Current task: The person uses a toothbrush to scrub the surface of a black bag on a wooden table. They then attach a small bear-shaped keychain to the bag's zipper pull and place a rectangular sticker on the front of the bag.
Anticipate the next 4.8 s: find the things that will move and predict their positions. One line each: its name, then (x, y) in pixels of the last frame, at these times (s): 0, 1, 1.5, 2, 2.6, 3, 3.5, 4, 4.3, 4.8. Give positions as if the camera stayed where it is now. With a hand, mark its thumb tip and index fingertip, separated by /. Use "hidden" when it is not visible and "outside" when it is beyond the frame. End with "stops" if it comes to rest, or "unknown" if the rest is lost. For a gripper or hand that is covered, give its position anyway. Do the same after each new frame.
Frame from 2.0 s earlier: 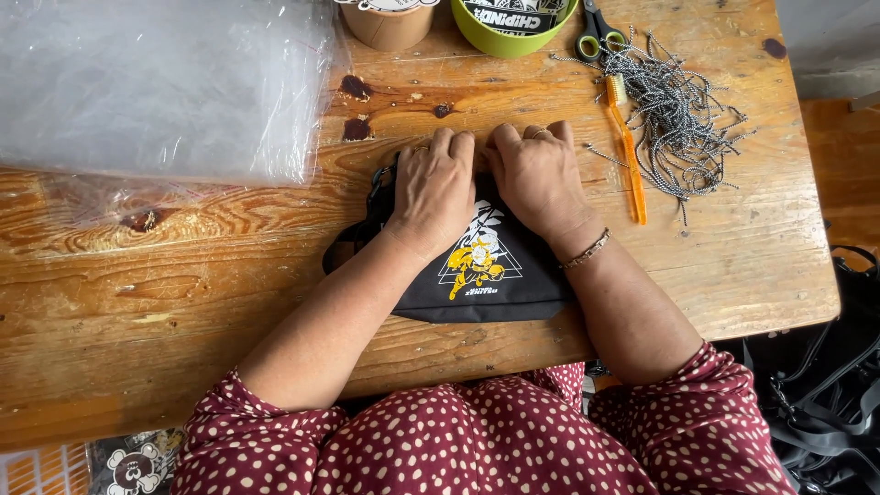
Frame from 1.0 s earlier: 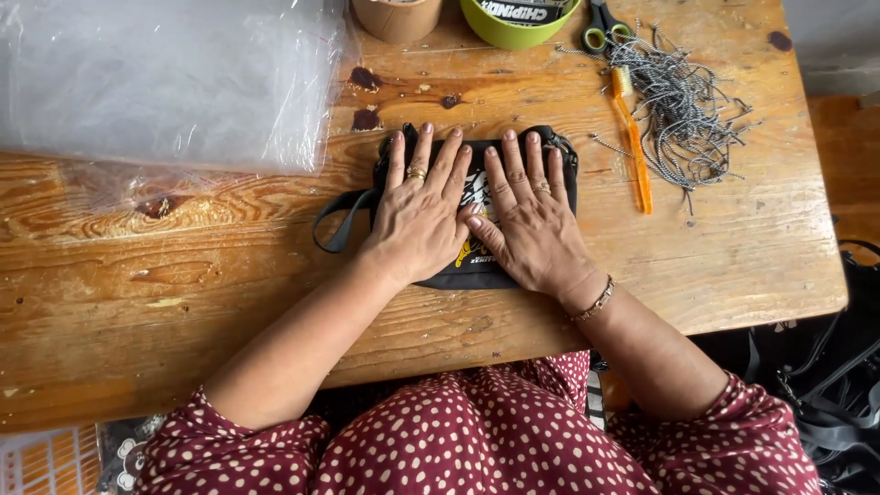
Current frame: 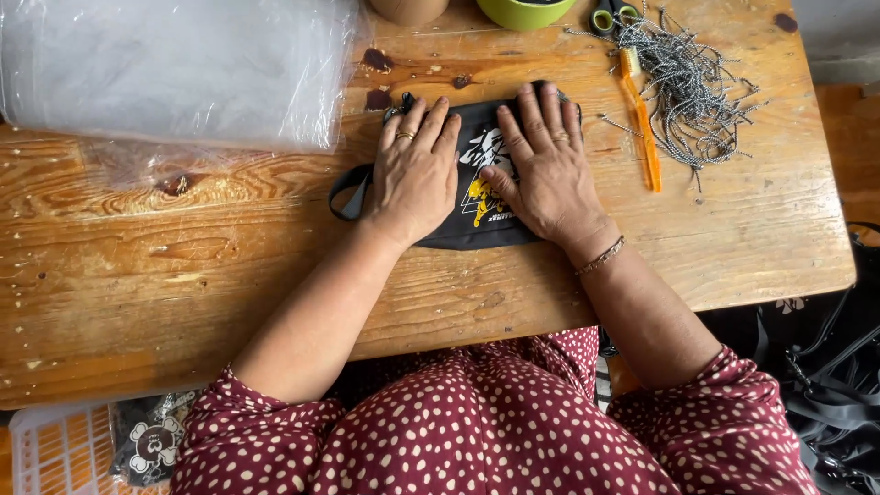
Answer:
black printed bag: (478, 173) (469, 153) (473, 155) (473, 160) (478, 160) (482, 161) (511, 167) (515, 170) (518, 169) (522, 158)
left hand: (459, 154)/(459, 115) (444, 145)/(439, 104) (445, 148)/(442, 105) (456, 152)/(450, 107) (461, 153)/(454, 108) (428, 139)/(392, 97) (447, 181)/(437, 138) (424, 199)/(447, 138) (414, 188)/(445, 121) (449, 180)/(453, 116)
right hand: (483, 171)/(501, 108) (501, 171)/(531, 114) (524, 136)/(537, 117) (475, 143)/(514, 88) (496, 149)/(550, 90) (546, 126)/(575, 89) (587, 102)/(599, 84) (589, 103)/(600, 85) (586, 104)/(596, 85) (593, 100)/(601, 82)

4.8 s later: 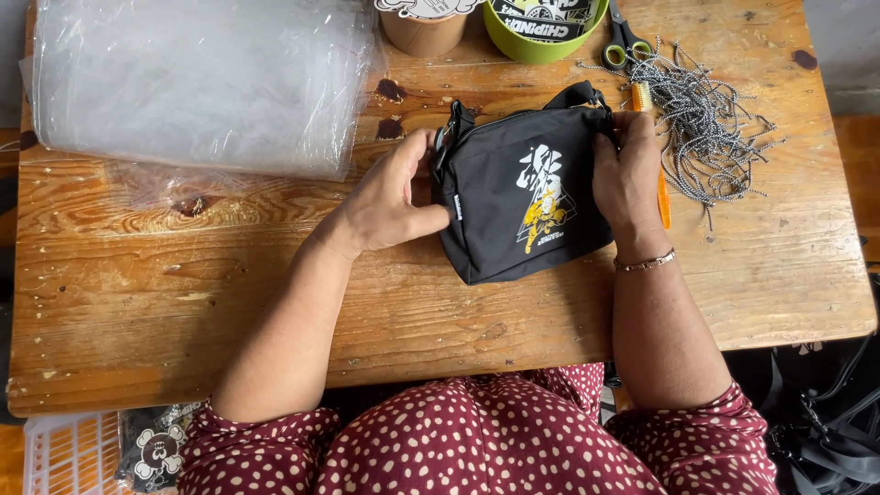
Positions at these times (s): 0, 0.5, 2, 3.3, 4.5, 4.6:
black printed bag: (528, 193) (517, 181) (508, 187) (496, 184) stops
left hand: (453, 215)/(459, 153) (467, 170)/(447, 142) (462, 153)/(401, 85) (483, 176)/(480, 128) (482, 189)/(485, 141) (482, 189)/(487, 140)
right hand: (603, 135)/(612, 118) (603, 133)/(618, 115) (576, 159)/(607, 148) (486, 197)/(503, 136) (533, 196)/(574, 132) (545, 189)/(596, 137)

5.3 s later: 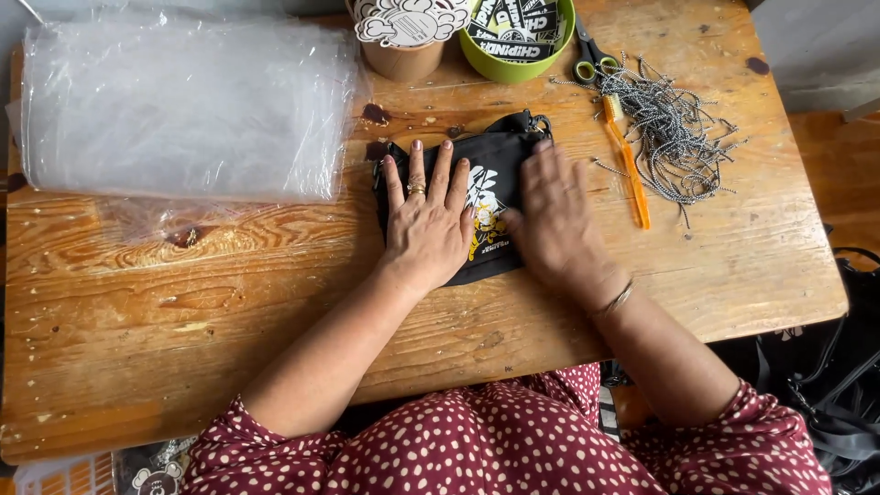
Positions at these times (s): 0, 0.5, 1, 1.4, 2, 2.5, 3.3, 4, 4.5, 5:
bear-shaped skull tag: hidden (410, 19) (410, 19) (410, 19) (404, 15) (405, 18) (408, 19) outside (495, 89) (467, 163)
left hand: (471, 210)/(465, 162) (469, 218)/(460, 170) (472, 212)/(456, 172) (375, 57)/(364, 19) (380, 52)/(367, 26) (373, 35)/(368, 26) (384, 40)/(372, 34) (380, 44)/(367, 43) (404, 57)/(393, 77) (481, 147)/(476, 142)
right hand: (499, 216)/(526, 159) (518, 192)/(551, 145) (513, 177)/(524, 177) (430, 50)/(448, 19) (415, 31)/outside (420, 15)/outside outside outside (523, 106)/(532, 109) (470, 198)/(473, 185)

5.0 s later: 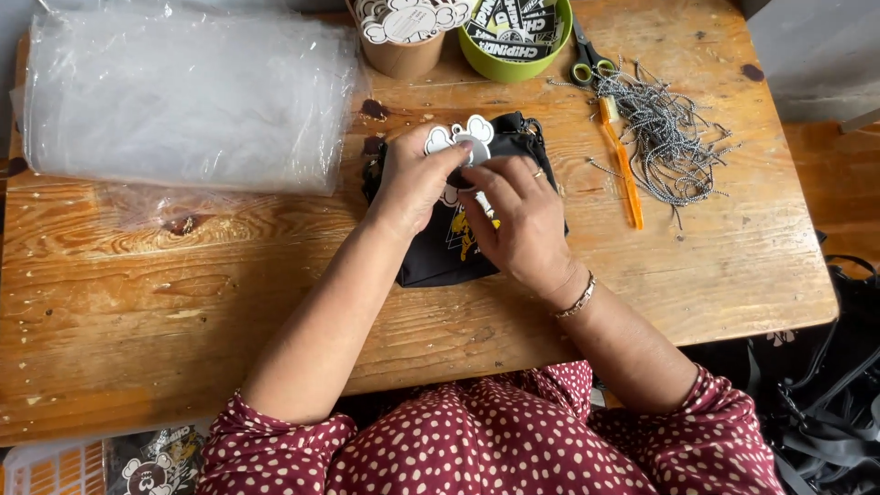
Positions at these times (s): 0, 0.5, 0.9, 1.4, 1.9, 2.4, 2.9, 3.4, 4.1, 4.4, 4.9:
bear-shaped skull tag: (461, 154) (476, 163) (468, 161) (449, 160) (446, 156) (458, 155) (462, 156) stops
black-and-white tag string: (605, 169) (594, 161) (567, 147) (468, 143) (453, 133) (463, 135) stops
left hand: (476, 140)/(471, 135) (481, 143)/(474, 127) (469, 142)/(467, 129) (446, 138)/(456, 120) (445, 144)/(450, 127) (456, 150)/(462, 131) (464, 152)/(468, 133) stops
right hand: (463, 188)/(466, 174) (599, 167)/(599, 160) (570, 153)/(575, 151) (476, 150)/(473, 150) (464, 143)/(467, 144) (473, 144)/(477, 147) (478, 138)/(478, 139) (479, 142)/(483, 143) (475, 147)/(479, 144) (473, 149)/(472, 139) (474, 140)/(477, 132)

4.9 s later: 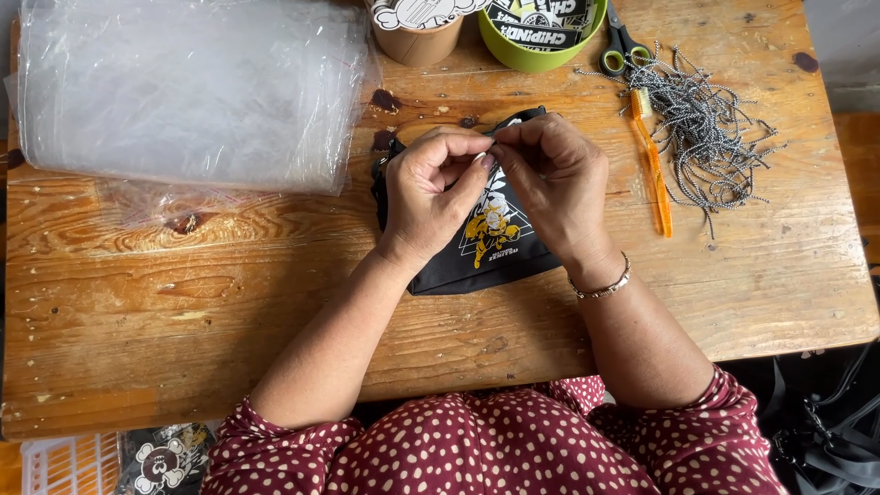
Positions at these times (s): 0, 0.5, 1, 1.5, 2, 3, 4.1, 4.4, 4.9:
black printed bag: (480, 219) (480, 219) (480, 219) (480, 219) (480, 219) (480, 219) (480, 219) (480, 219) (496, 250)
bear-shaped skull tag: (488, 168) (481, 172) (490, 178) (485, 188) (485, 187) (477, 179) (497, 215) (493, 211) (548, 239)
black-and-white tag string: (491, 143) (483, 143) (487, 147) (488, 150) (488, 151) (454, 142) (492, 161) (492, 162) (531, 196)
left hand: (488, 157)/(489, 143) (478, 147)/(479, 135) (489, 145)/(498, 140) (490, 151)/(499, 145) (502, 146)/(510, 152) (429, 124)/(436, 132) (478, 150)/(477, 154) (484, 144)/(480, 147) (481, 187)/(464, 171)
right hand: (497, 146)/(500, 138) (490, 157)/(491, 146) (490, 162)/(492, 153) (491, 166)/(497, 154) (487, 165)/(496, 156) (502, 202)/(485, 179) (498, 154)/(481, 141) (482, 157)/(482, 157) (530, 197)/(537, 204)

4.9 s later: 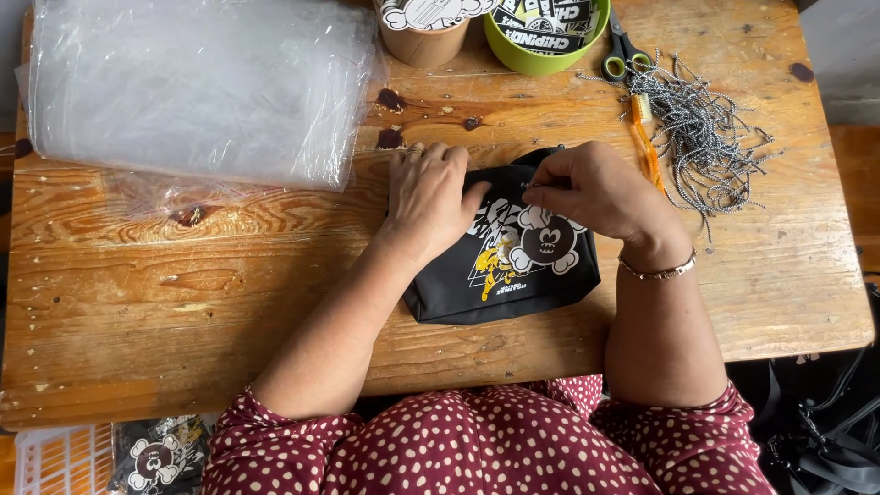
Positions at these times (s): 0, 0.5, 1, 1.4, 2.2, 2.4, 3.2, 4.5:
black printed bag: (495, 250) (474, 226) (476, 229) (474, 233) (474, 243) stops
bear-shaped skull tag: (547, 239) (536, 222) (535, 216) (532, 218) (534, 223) stops
black-and-white tag string: (531, 197) (517, 176) (518, 171) hidden hidden hidden hidden (509, 166)
left hand: (482, 188)/(465, 172) (464, 175)/(445, 159) (495, 152)/(515, 134) (488, 155)/(498, 142) (489, 165)/(490, 159) (485, 177)/(492, 164) (501, 156)/(500, 158) (497, 142)/(499, 139)
right hand: (530, 198)/(536, 204) (519, 179)/(524, 176) (523, 175)/(521, 163) (515, 171)/(508, 165) (516, 175)/(507, 170) (517, 175)/(507, 169) (515, 176)/(509, 172) (512, 171)/(515, 173)

